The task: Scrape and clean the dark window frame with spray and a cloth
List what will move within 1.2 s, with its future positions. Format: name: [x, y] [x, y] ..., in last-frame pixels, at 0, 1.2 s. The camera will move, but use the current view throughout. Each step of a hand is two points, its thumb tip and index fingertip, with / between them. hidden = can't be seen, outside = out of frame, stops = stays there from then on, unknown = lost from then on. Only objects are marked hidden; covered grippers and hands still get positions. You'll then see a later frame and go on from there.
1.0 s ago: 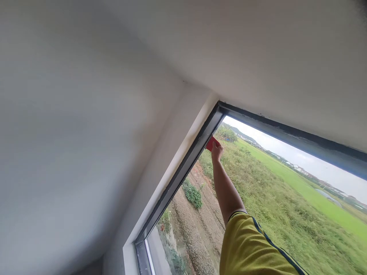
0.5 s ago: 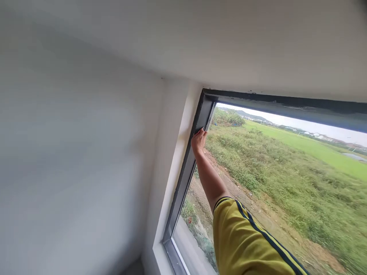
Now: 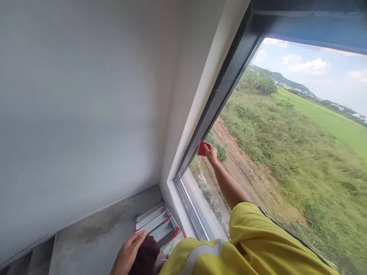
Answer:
red plastic scraper: [204, 149] [197, 138]
dark maroon cloth: [146, 256] [144, 240]
left hand: [146, 232]/[149, 231] [141, 226]/[143, 229]
right hand: [203, 144]/[202, 148] [199, 137]/[198, 137]

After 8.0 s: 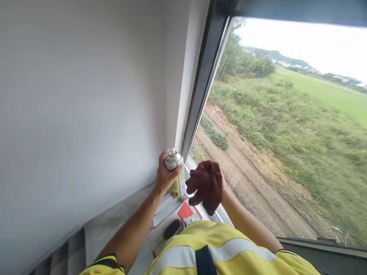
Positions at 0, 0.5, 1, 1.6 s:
dark maroon cloth: hidden hidden [309, 190] [328, 230]
aerosol spray can: [175, 173] [189, 163] [250, 86] [352, 88]
left hand: [183, 165]/[170, 152] [194, 154]/[189, 139] [280, 68]/[293, 18] outside

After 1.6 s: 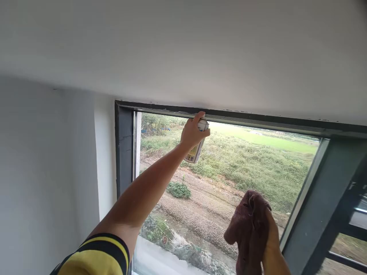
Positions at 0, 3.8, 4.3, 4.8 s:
dark maroon cloth: [249, 231] hidden hidden outside
aerosol spray can: [197, 141] [124, 266] outside [183, 237]
left hand: [208, 130]/[204, 113] [130, 252]/[125, 244] outside/[122, 273] [190, 230]/[189, 212]

